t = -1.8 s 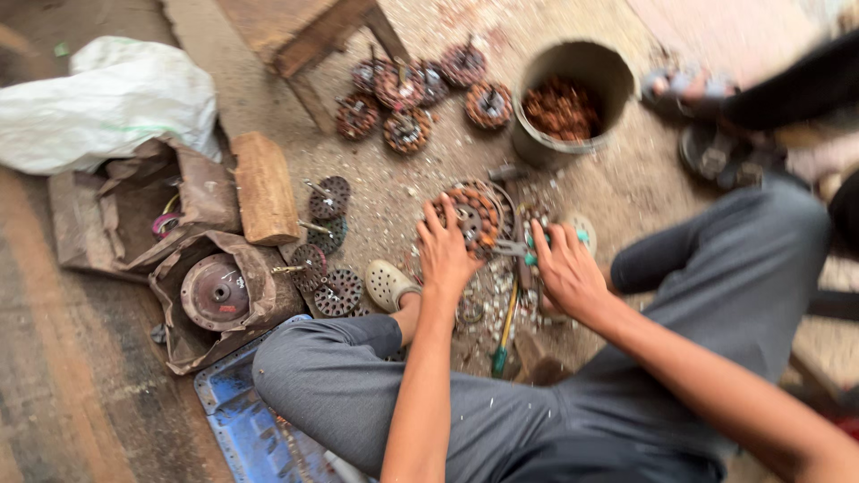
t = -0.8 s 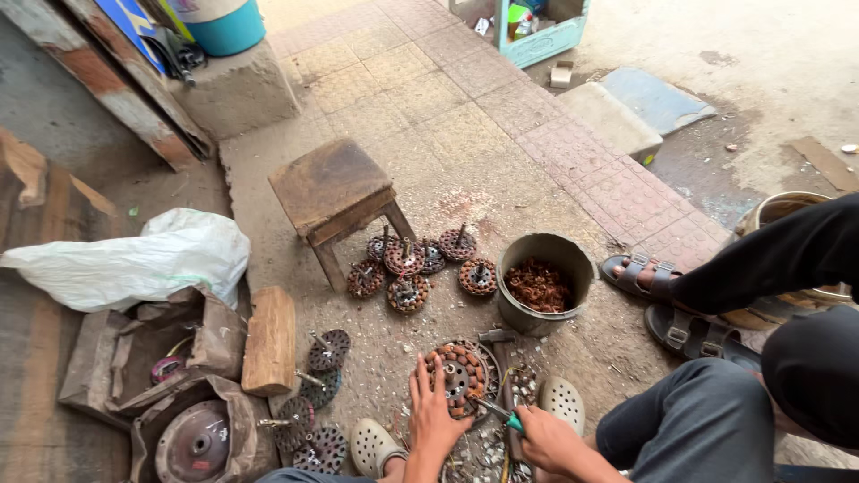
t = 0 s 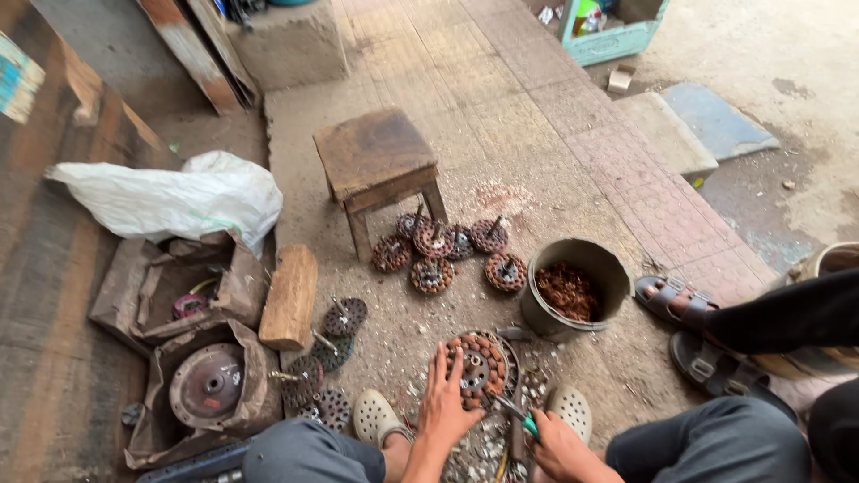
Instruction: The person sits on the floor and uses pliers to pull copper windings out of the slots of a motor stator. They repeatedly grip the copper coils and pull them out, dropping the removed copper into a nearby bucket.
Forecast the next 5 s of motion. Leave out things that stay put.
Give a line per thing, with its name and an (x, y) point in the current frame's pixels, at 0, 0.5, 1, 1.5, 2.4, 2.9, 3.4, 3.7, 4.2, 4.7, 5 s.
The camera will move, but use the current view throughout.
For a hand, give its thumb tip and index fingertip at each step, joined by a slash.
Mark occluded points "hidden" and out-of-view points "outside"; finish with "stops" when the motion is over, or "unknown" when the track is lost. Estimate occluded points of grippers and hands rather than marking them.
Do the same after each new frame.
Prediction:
green-handled pliers: (526, 420) (530, 407) (528, 393) (530, 383) (528, 394) (525, 444) (575, 327) (595, 319) (568, 362) (568, 403) (552, 423)
copper-wound motor stator: (472, 369) (474, 366) (474, 361) (474, 356) (475, 348) (480, 332) (476, 344) (476, 346) (475, 350) (482, 349) (485, 348)
tuft of copper wire: hidden hidden hidden hidden hidden (492, 410) (570, 291) hidden hidden hidden hidden
left hand: (481, 415)/(455, 346) (489, 410)/(457, 347) (486, 406)/(457, 343) (495, 399)/(461, 343) (470, 330)/(464, 317) (472, 323)/(464, 306) (466, 333)/(460, 315) (468, 335)/(461, 316) (471, 330)/(461, 315) (490, 333)/(479, 298) (502, 337)/(480, 310)
right hand: (532, 436)/(530, 413) (553, 438)/(545, 386) (543, 402)/(528, 365) (544, 392)/(528, 356) (521, 412)/(540, 424) (532, 433)/(533, 480) (572, 349)/(572, 351) (597, 334)/(604, 320) (569, 383)/(553, 363) (568, 432)/(551, 402) (561, 464)/(543, 435)

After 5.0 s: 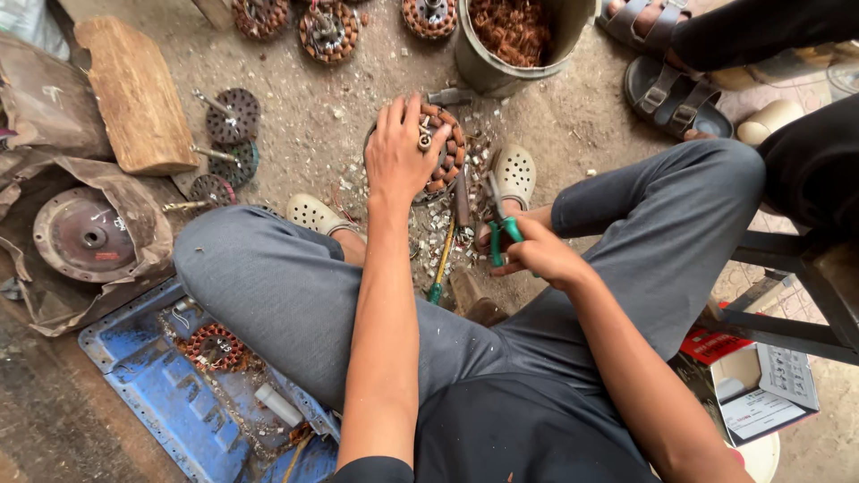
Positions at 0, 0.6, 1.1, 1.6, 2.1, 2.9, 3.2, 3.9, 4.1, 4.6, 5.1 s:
green-handled pliers: (501, 219) (480, 223) (477, 214) (474, 213) (477, 211) (464, 218) (477, 206) (486, 202) (482, 199) (476, 194) (482, 214)
left hand: (446, 131)/(414, 97) (442, 132)/(395, 110) (449, 129)/(408, 94) (451, 131)/(409, 92) (452, 130)/(409, 94) (441, 121)/(400, 99) (438, 117)/(401, 103) (428, 110)/(398, 97) (431, 111)/(399, 98) (414, 116)/(397, 92) (418, 121)/(400, 97)
right hand: (508, 256)/(490, 230) (493, 246)/(474, 218) (485, 229)/(481, 202) (488, 233)/(476, 200) (491, 235)/(488, 210) (460, 220)/(454, 236) (460, 215)/(477, 234) (485, 226)/(486, 223) (484, 229)/(482, 219) (494, 203)/(466, 212) (489, 232)/(491, 214)

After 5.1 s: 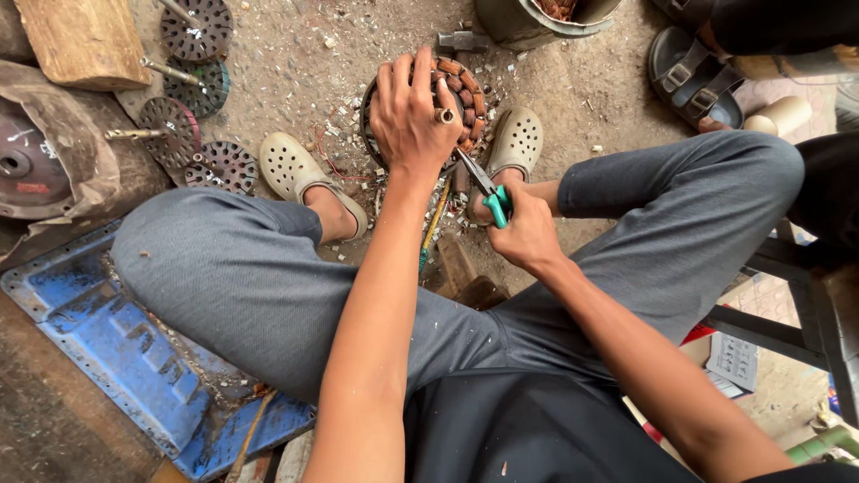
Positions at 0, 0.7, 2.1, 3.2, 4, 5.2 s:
green-handled pliers: (491, 196) (493, 191) (497, 176) (492, 179) (500, 176) (495, 183)
copper-wound motor stator: (436, 106) (436, 106) (438, 99) (439, 105) (443, 95) (446, 87)
left hand: (440, 82)/(422, 48) (439, 82)/(421, 51) (443, 80)/(427, 46) (444, 80)/(428, 50) (460, 64)/(435, 47) (475, 57)/(437, 31)
right hand: (495, 217)/(501, 198) (490, 205)/(501, 199) (478, 197)/(493, 212) (489, 207)/(511, 171) (476, 189)/(509, 197) (494, 221)/(501, 216)

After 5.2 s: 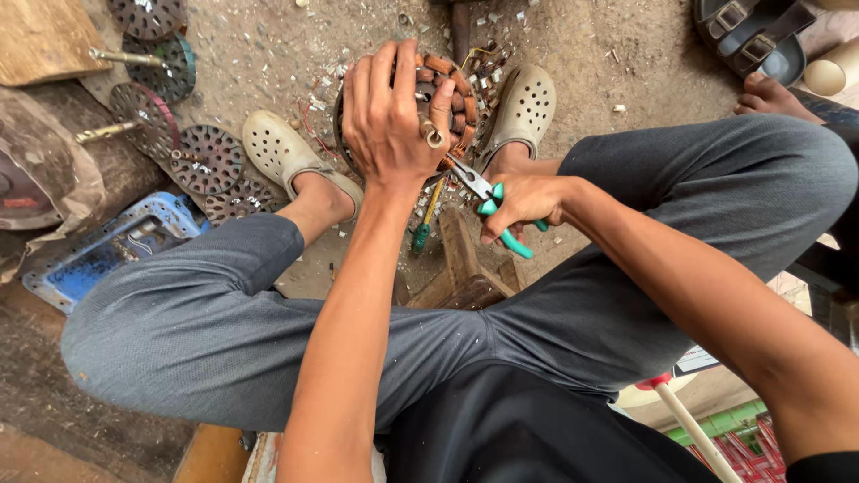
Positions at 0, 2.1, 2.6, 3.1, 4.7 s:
green-handled pliers: (489, 195) (532, 219) (572, 152) (524, 153) (408, 222)
copper-wound motor stator: (421, 111) hidden hidden (424, 129) hidden
right hand: (486, 238)/(494, 231) (574, 244)/(634, 248) (588, 193)/(663, 153) (531, 162)/(566, 142) (382, 247)/(398, 225)

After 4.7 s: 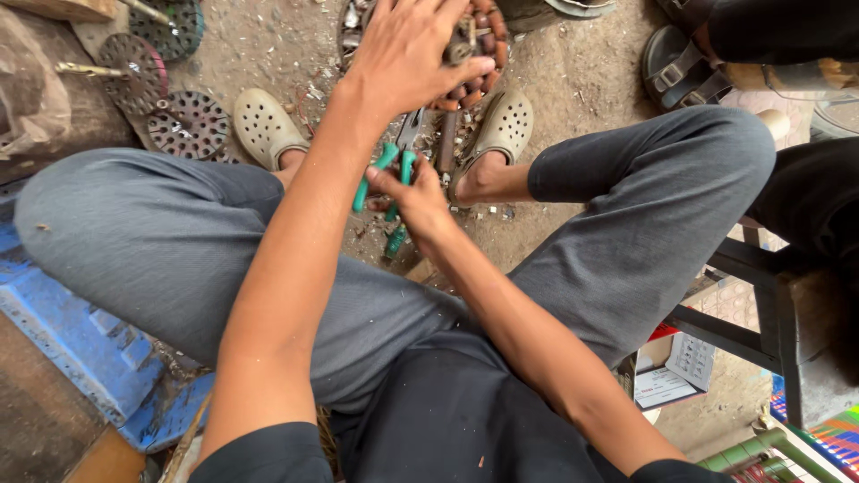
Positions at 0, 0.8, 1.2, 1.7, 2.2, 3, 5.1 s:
green-handled pliers: (400, 154) (372, 143) (357, 137) (365, 129) (366, 128) (377, 142) (397, 124)
copper-wound motor stator: hidden (426, 37) (422, 44) (419, 36) (413, 37) (405, 30) (392, 59)
right hand: (373, 171)/(388, 162) (352, 170)/(357, 149) (359, 156)/(352, 140) (436, 51)/(448, 22) (374, 11)/(408, 35) outside/(384, 22) (383, 35)/(396, 43)

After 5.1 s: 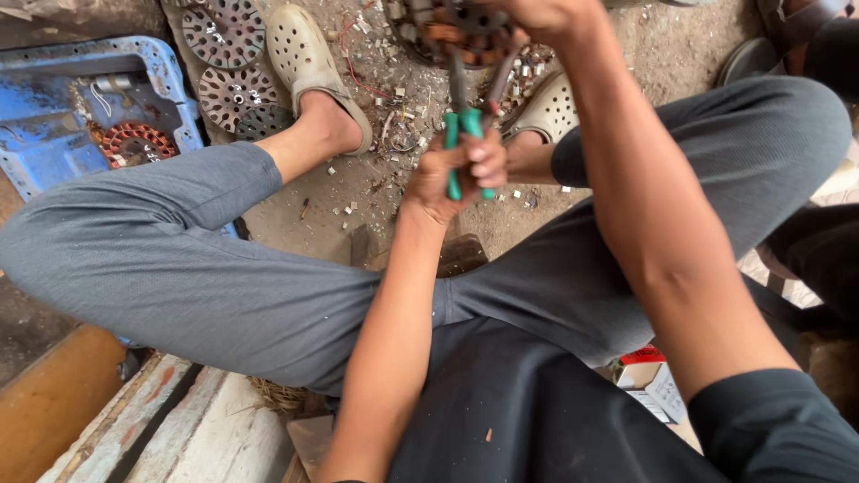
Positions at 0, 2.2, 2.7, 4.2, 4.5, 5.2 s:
green-handled pliers: (463, 118) (397, 103) (357, 176) (423, 396) (360, 291) (439, 254)
copper-wound motor stator: (470, 21) hidden (476, 11) (497, 24) stops
tuft of copper wire: (447, 36) (464, 68) (387, 105) outside hidden hidden
left hand: (469, 140)/(493, 113) (372, 127)/(370, 120) (383, 198)/(358, 198) (417, 396)/(426, 376) (376, 330)/(372, 307) (435, 274)/(483, 262)

